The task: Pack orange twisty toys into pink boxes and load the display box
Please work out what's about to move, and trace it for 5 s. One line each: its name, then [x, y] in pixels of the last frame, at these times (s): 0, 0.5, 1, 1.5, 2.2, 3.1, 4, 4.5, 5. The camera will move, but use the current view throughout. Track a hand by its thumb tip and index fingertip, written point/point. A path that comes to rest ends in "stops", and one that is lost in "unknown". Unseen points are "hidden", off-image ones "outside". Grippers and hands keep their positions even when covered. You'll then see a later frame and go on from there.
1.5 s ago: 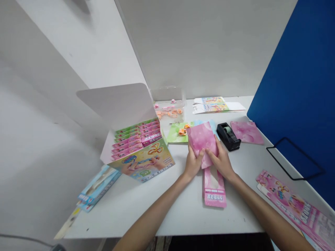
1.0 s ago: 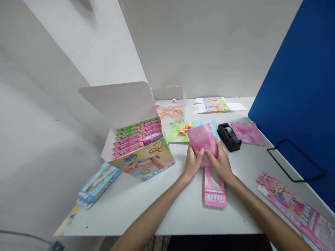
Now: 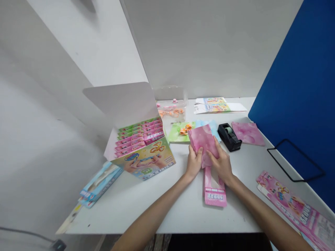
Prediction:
left hand: [201, 146]/[198, 144] [202, 148]/[199, 145] [203, 147]/[198, 144] [203, 149]/[201, 147] [204, 150]/[201, 145] [203, 147]/[200, 143] [201, 146]/[205, 143] [205, 149]/[208, 145] [206, 149]/[209, 146]

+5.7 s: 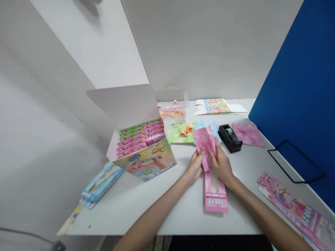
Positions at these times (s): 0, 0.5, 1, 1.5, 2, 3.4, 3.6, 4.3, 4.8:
left hand: [205, 147]/[208, 145] [206, 148]/[207, 145] [205, 148]/[206, 146] [205, 148]/[206, 145] [206, 149]/[207, 145] [211, 151]/[209, 154] [210, 151]/[209, 156] [209, 150]/[209, 156] [211, 150]/[209, 159]
right hand: [211, 152]/[215, 136] [212, 153]/[214, 138] [213, 152]/[213, 137] [213, 153]/[211, 139] [213, 154]/[210, 140] [212, 151]/[212, 135] [203, 160]/[211, 135] [208, 159]/[208, 137] [208, 158]/[206, 137]

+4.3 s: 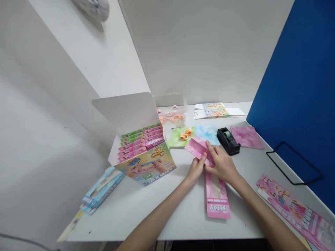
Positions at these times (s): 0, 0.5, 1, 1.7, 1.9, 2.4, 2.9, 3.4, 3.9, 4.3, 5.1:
pink cardboard insert: [202, 153] [201, 152] [200, 152] [200, 153] [200, 153] [200, 153] [201, 150] [200, 152] [199, 153] [210, 143] [223, 136]
pink window box: [217, 192] [217, 192] [217, 192] [217, 192] [217, 192] [217, 192] [217, 192] [217, 192] [217, 192] [217, 192] [229, 192]
left hand: [207, 153]/[208, 159] [209, 154]/[208, 162] [208, 154]/[209, 159] [208, 153]/[209, 154] [207, 153]/[208, 154] [188, 149]/[193, 146] [183, 147]/[182, 142] [169, 144]/[172, 132] [170, 145]/[180, 138] [194, 156]/[202, 153] [227, 216]/[233, 182]
right hand: [206, 162]/[206, 140] [207, 161]/[204, 141] [208, 162]/[202, 143] [206, 162]/[202, 145] [205, 162]/[203, 144] [202, 162]/[203, 144] [203, 161]/[205, 142] [203, 161]/[204, 143] [201, 163]/[202, 144] [209, 152]/[215, 135] [220, 144]/[230, 129]

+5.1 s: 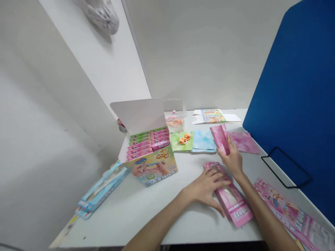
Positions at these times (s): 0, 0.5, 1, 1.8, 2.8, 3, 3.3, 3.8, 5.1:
pink cardboard insert: [221, 140] [219, 141] [218, 141] [231, 136] [224, 159] [225, 159] [227, 161] [233, 172] [226, 193]
pink window box: [227, 193] [222, 187] [216, 181] [208, 165] [199, 156] [199, 156] [197, 158] [202, 165] [199, 171]
left hand: [225, 217]/[231, 183] [227, 216]/[230, 188] [224, 209]/[225, 187] [216, 180]/[216, 163] [201, 164]/[203, 149] [202, 165]/[203, 150] [207, 167]/[206, 153] [216, 179]/[214, 165] [211, 169]/[208, 176]
right hand: [219, 148]/[228, 134] [217, 149]/[226, 134] [216, 149]/[224, 135] [226, 143]/[237, 129] [229, 170]/[220, 150] [231, 171]/[221, 150] [234, 173]/[222, 152] [240, 183]/[225, 161] [186, 147]/[184, 145]

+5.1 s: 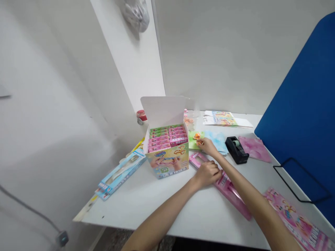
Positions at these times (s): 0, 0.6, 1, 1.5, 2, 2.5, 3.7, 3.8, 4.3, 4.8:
orange twisty toy: [198, 140] [223, 158] [222, 159] [223, 161] [225, 159] [225, 158] [226, 158] [225, 158] [224, 156] [225, 159]
left hand: [222, 171]/[217, 176] [221, 165]/[217, 155] [220, 164]/[218, 155] [219, 166]/[220, 155] [218, 165]/[221, 155] [219, 165]/[221, 153] [220, 166]/[221, 155] [218, 164]/[219, 153] [217, 158]/[217, 152] [217, 157]/[217, 153]
right hand: [198, 146]/[196, 143] [223, 161]/[222, 156] [222, 161]/[217, 158] [219, 163]/[219, 160] [220, 163]/[219, 157] [221, 160]/[220, 157] [225, 155]/[220, 157] [225, 155]/[219, 156] [225, 158]/[221, 155] [223, 158]/[219, 157]

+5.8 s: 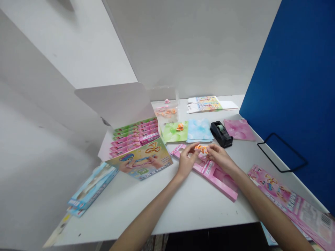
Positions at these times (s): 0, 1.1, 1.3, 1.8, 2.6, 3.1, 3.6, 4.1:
left hand: [200, 149]/[199, 144] [204, 154]/[204, 148] [205, 154]/[204, 149] [197, 149]/[197, 145] [201, 150]/[197, 144] [198, 148]/[195, 144] [200, 148]/[196, 143] [200, 147]/[201, 149]
right hand: [205, 148]/[207, 150] [207, 148]/[211, 147] [206, 150]/[209, 152] [199, 156]/[201, 151] [205, 149]/[208, 146] [207, 147]/[207, 146] [204, 149]/[204, 146] [205, 146]/[205, 150]

